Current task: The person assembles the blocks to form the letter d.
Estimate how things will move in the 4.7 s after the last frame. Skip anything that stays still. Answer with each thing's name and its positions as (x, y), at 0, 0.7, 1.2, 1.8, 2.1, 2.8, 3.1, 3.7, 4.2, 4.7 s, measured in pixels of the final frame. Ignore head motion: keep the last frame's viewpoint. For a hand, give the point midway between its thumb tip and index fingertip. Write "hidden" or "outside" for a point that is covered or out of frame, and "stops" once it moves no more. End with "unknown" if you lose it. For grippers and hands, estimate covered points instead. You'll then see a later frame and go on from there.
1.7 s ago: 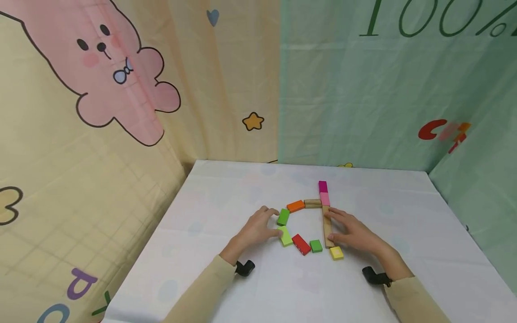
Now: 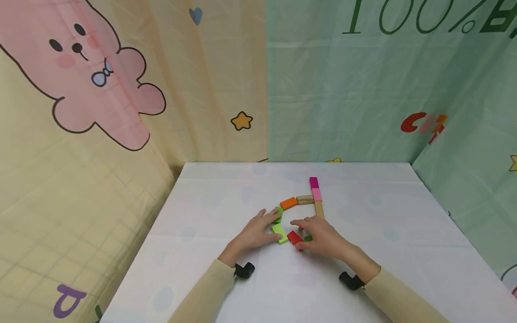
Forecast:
right hand: (292, 237) (289, 242) (292, 241) (294, 242) (293, 245) (291, 249) (290, 250) (290, 250) (296, 241) (310, 238)

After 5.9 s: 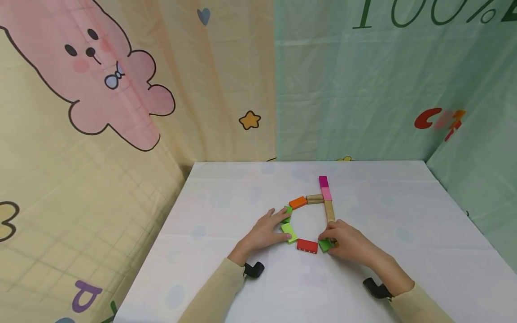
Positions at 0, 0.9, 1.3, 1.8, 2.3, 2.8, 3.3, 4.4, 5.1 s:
right hand: (323, 249) (320, 253) (320, 253) (322, 251) (331, 246) (342, 248) (343, 252) (343, 254) (338, 255)

